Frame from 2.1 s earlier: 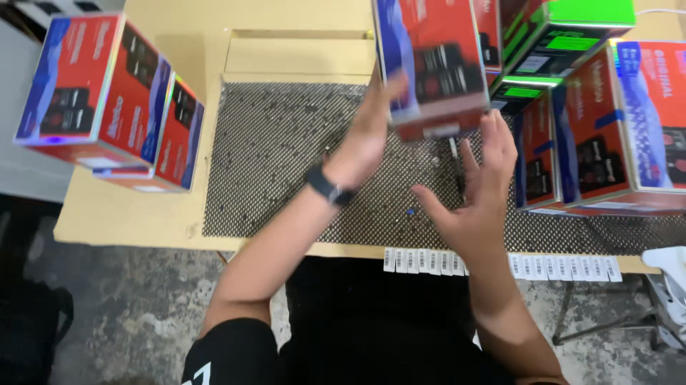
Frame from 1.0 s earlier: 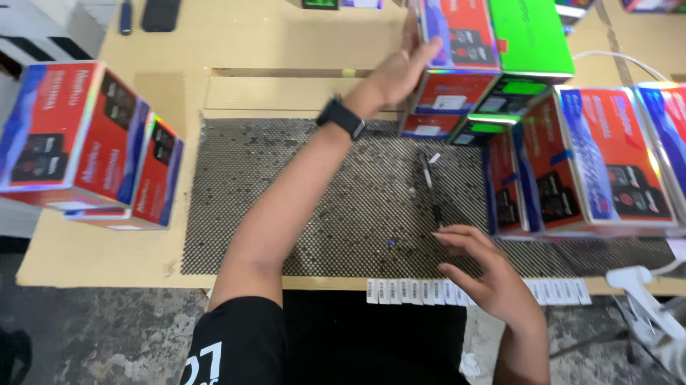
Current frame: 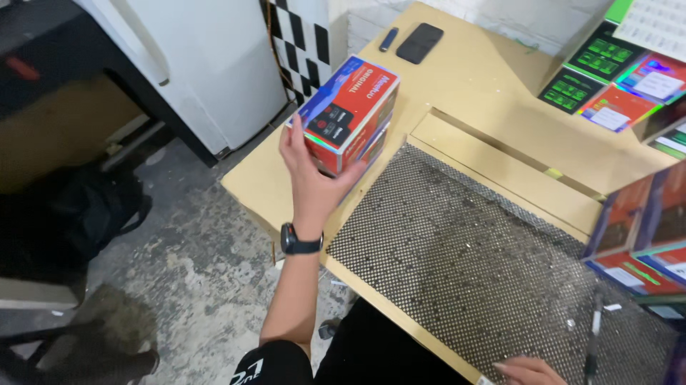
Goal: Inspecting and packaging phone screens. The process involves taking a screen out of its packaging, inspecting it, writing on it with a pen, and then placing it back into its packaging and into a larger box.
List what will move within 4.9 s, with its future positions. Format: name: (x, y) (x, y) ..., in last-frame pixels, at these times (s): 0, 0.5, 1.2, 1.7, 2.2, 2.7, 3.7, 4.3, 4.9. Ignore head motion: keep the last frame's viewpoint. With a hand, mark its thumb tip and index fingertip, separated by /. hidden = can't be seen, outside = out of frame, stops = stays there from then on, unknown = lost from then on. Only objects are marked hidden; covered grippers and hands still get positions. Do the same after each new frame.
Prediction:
red and blue Meetoo box: (345, 112) (479, 263) outside (527, 312) (502, 293) stops
left hand: (359, 170)/(295, 126) (437, 339)/(408, 278) outside/(502, 302) (478, 333)/(465, 247) (462, 313)/(474, 273) (467, 309)/(472, 286) stops
right hand: outside/(494, 373) outside/(560, 343) outside/(553, 377) (605, 321)/(590, 287) (542, 318)/(539, 299) (518, 312)/(506, 302) (525, 316)/(514, 306) (513, 320)/(508, 321) (521, 319)/(512, 313)

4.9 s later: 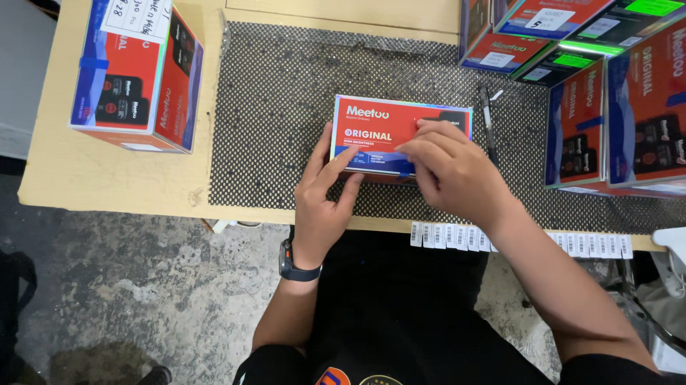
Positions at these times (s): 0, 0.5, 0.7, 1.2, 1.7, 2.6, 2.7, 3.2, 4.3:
left hand: (361, 182)/(358, 154) (360, 180)/(356, 154) (361, 182)/(358, 154) (361, 182)/(358, 154) (356, 182)/(363, 163) (372, 197)/(384, 184) (371, 198)/(383, 184) (374, 200)/(385, 182) (370, 202)/(387, 187)
right hand: (413, 158)/(403, 157) (423, 161)/(412, 159) (431, 157)/(417, 144) (410, 174)/(396, 154) (415, 188)/(415, 184) (435, 178)/(411, 195) (437, 176)/(409, 188) (421, 183)/(405, 186) (403, 191)/(392, 135)

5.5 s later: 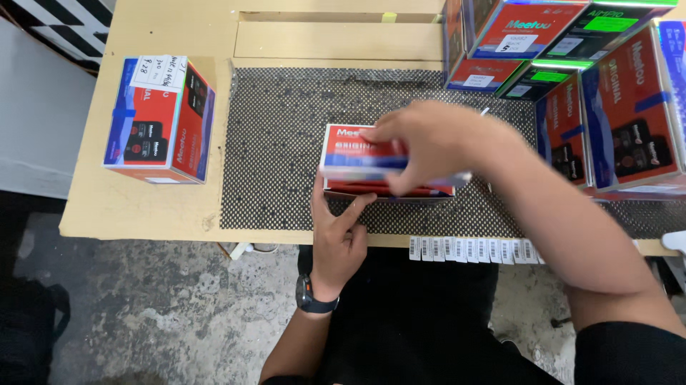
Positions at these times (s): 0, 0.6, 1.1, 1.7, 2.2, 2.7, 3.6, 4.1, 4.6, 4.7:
stack of red screen sleeves: (381, 188) (381, 188) (381, 188) (381, 188) (381, 188) (381, 188) (374, 168) (383, 168) stops
left hand: (353, 226)/(375, 201) (376, 145)/(363, 111) (390, 145)/(368, 126) (312, 153)/(318, 144) (304, 161)/(318, 149) (393, 231)/(391, 194) (399, 248)/(396, 209) stops
right hand: (395, 189)/(377, 154) (444, 232)/(427, 214) (422, 228)/(406, 190) (473, 219)/(477, 167) (471, 209)/(469, 166) (387, 166)/(386, 143) (383, 148)/(389, 138) (399, 210)/(380, 141) (378, 213)/(380, 148) (379, 210)/(381, 149)

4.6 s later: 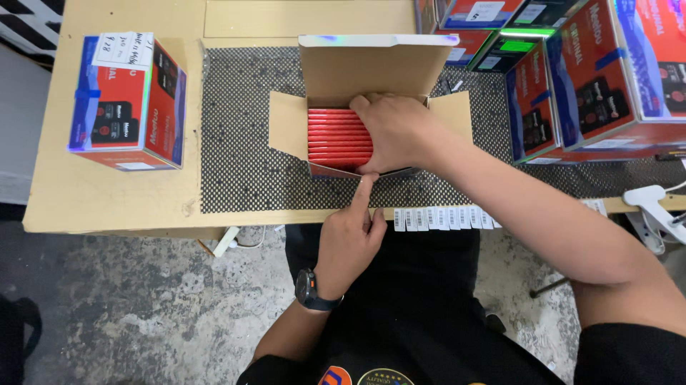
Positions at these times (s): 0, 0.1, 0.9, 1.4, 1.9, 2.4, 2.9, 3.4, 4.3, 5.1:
red and blue Meetoo box: (368, 136) (368, 136) (385, 97) (195, 62) (269, 91) (211, 114) (185, 121) (189, 121) (184, 129) (186, 119)
stack of red screen sleeves: (359, 137) (360, 137) (390, 102) (410, 78) (345, 135) (311, 115) (281, 123) (279, 126) stops
single red Meetoo screen sleeve: hidden hidden hidden (431, 68) (346, 122) (302, 108) (269, 118) (264, 121) (263, 117) (258, 116)
left hand: (381, 220)/(376, 177) (383, 220)/(378, 176) (354, 145)/(317, 71) (130, 94)/(138, 58) (203, 127)/(223, 132) (169, 189)/(172, 158) (182, 188)/(147, 176) (165, 191)/(165, 182) (160, 191)/(156, 179) (171, 192)/(140, 171)
right hand: (362, 185)/(360, 121) (362, 183)/(360, 122) (392, 92)/(385, 87) (434, 69)/(415, 68) (345, 85)/(335, 92) (296, 106)/(296, 109) (256, 113)/(271, 110) (257, 129)/(279, 128) (274, 178)/(283, 109) (275, 195)/(278, 110)

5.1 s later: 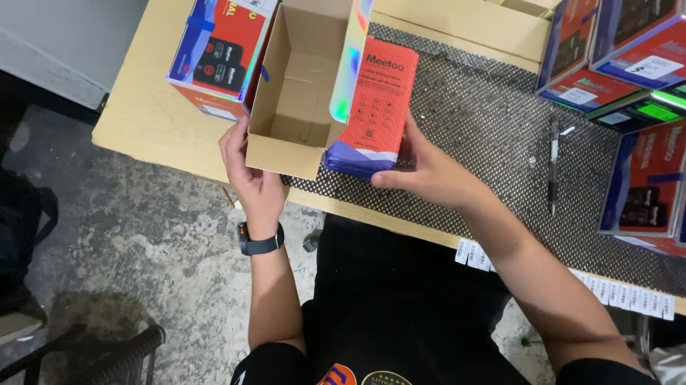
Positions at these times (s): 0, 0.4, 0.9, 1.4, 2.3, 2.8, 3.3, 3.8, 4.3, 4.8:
red and blue Meetoo box: (303, 83) (292, 79) (305, 72) (302, 68) stops
single red Meetoo screen sleeve: (377, 104) (390, 99) (406, 124) (519, 189) (515, 204) (504, 201) (502, 195) (501, 198) (503, 208) (531, 254)
black pen: (553, 164) (553, 164) (553, 164) (553, 164) (572, 172) (602, 177) (599, 178) (625, 184) (628, 189) (619, 196)
left hand: (263, 154)/(244, 125) (268, 163)/(245, 124) (250, 167)/(229, 153) (454, 257)/(447, 210) (480, 248)/(480, 168) (472, 245)/(471, 167) (470, 242)/(469, 167) (469, 245)/(468, 169) (468, 251)/(474, 179) (479, 269)/(531, 231)
right hand: (368, 192)/(395, 102) (358, 158)/(399, 106) (406, 169)/(392, 149) (474, 242)/(481, 205) (546, 221)/(561, 205) (567, 229)/(588, 213) (572, 235)/(594, 222) (550, 229)/(596, 217) (560, 235)/(592, 222) (562, 270)/(563, 264)

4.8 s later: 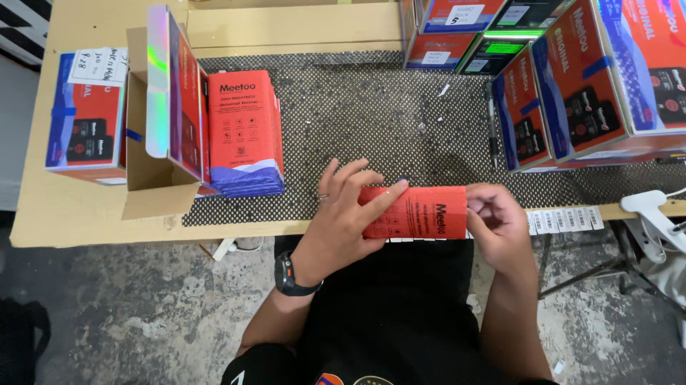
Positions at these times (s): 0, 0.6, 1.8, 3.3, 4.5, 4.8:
single red Meetoo screen sleeve: (407, 212) (403, 206) (372, 193) (311, 199) stops
phone screen: hidden (479, 208) (478, 201) (371, 100) (405, 123) (410, 127)
left hand: (388, 242)/(403, 191) (383, 239)/(393, 193) (383, 226)/(368, 167) (369, 171)/(358, 92) (386, 191)/(382, 103) (387, 197)/(385, 105)
right hand: (462, 216)/(462, 210) (480, 227)/(469, 225) (526, 219)/(520, 216) (411, 169)/(392, 167) (425, 201)/(406, 193) (424, 199)/(411, 193)

